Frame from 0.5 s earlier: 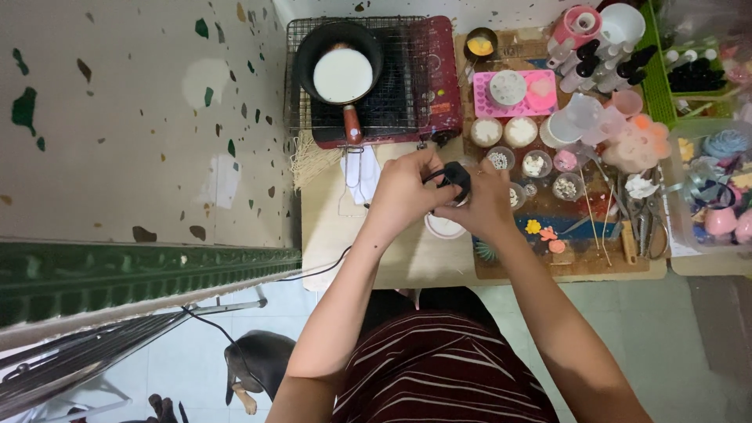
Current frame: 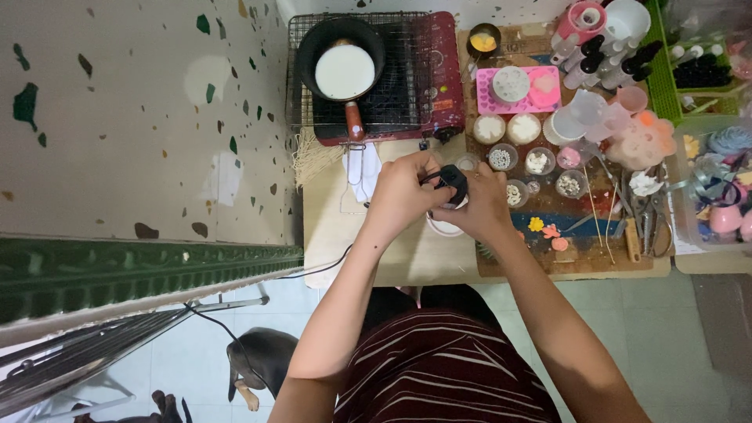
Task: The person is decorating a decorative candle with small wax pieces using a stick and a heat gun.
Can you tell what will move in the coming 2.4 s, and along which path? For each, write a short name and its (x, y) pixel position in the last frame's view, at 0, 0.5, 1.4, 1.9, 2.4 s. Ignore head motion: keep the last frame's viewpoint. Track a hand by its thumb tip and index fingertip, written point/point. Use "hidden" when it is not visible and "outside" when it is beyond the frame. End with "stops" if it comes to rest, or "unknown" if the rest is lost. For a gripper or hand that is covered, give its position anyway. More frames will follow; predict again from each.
thin wooden stick: (592, 207) (592, 207) (587, 197) (602, 208) (478, 235)
right hand: (433, 215)/(441, 179) (433, 215)/(439, 176) (583, 220)/(608, 212) (572, 232)/(578, 227) (453, 230)/(453, 225)

